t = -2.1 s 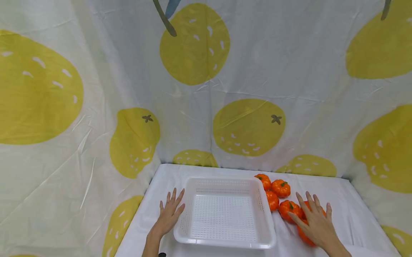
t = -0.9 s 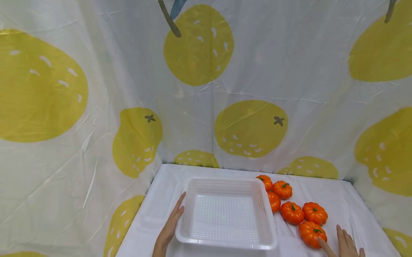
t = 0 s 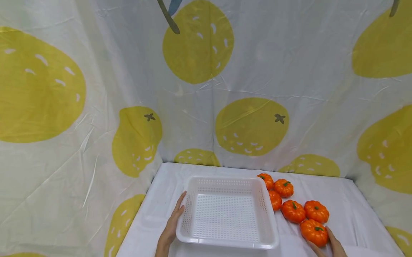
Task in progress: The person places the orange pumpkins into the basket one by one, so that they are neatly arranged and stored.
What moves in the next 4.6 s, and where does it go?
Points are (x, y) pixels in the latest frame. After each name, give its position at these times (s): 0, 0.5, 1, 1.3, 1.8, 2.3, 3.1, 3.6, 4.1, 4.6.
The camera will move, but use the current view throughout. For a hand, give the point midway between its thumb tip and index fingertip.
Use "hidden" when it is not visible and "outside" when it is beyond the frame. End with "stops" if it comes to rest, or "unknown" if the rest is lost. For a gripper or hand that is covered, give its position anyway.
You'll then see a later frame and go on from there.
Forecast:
small orange pumpkin: (314, 233) (311, 224) (307, 215) (293, 203) (261, 190) (236, 190) (212, 192) (203, 195) stops

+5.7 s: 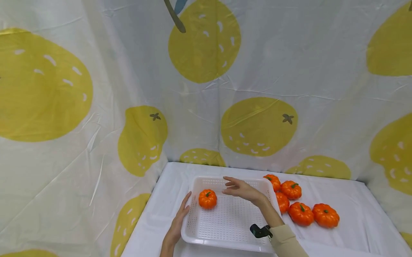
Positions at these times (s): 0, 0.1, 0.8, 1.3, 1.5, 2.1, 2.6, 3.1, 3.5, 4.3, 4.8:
small orange pumpkin: (326, 216) (326, 216) (326, 216) (326, 216) (326, 216) (326, 216) (327, 215) (326, 214) (327, 211) (304, 184) (280, 174)
right hand: (228, 186) (238, 182) (301, 191) (362, 223) (366, 230) (344, 221) (338, 216) (335, 214) (339, 211) (315, 184) (290, 174)

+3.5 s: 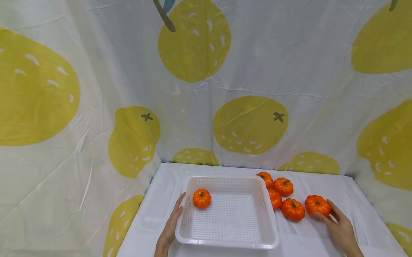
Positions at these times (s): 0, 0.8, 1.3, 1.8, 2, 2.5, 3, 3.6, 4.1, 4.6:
small orange pumpkin: (317, 206) (294, 181) (271, 172) (254, 170) (248, 171) (233, 175) (225, 181) (222, 192) (220, 196) (220, 199)
right hand: (329, 205) (306, 181) (282, 171) (264, 170) (257, 170) (241, 174) (233, 180) (228, 191) (227, 194) (227, 197)

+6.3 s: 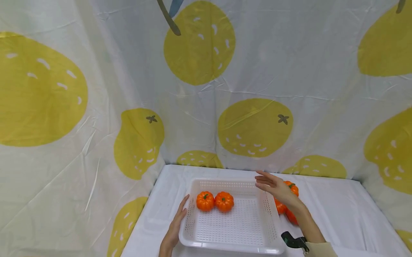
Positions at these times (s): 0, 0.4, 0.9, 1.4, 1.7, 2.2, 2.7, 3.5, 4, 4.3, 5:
small orange pumpkin: (292, 216) (292, 216) (292, 216) (292, 216) (299, 214) (299, 214) (299, 213) (300, 208) (295, 199) (289, 193) (273, 187)
right hand: (262, 180) (299, 185) (316, 204) (311, 211) (308, 212) (308, 213) (307, 212) (309, 208) (304, 198) (297, 192) (282, 186)

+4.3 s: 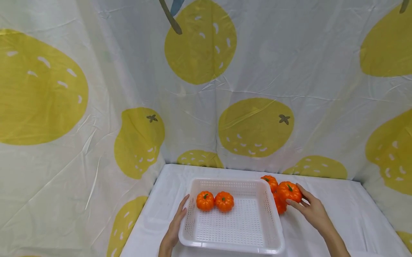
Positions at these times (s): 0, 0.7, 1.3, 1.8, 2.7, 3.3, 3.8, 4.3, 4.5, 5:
small orange pumpkin: (289, 193) (274, 187) (262, 184) (252, 186) (241, 194) (242, 198) (243, 202) stops
right hand: (297, 193) (283, 186) (271, 183) (259, 185) (245, 194) (247, 197) (249, 201) (250, 202) stops

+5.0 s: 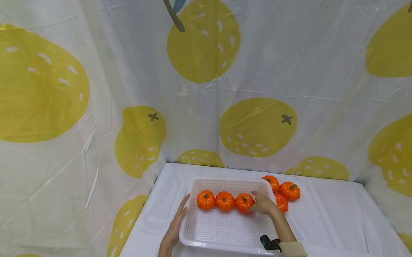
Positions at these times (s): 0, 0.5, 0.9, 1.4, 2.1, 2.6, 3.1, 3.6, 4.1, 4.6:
small orange pumpkin: (290, 191) (290, 191) (290, 191) (290, 191) (291, 191) (292, 191) (288, 182) (267, 178) (237, 184) (218, 202)
right hand: (254, 202) (278, 183) (307, 191) (310, 197) (299, 189) (300, 189) (296, 181) (274, 176) (243, 183) (222, 200)

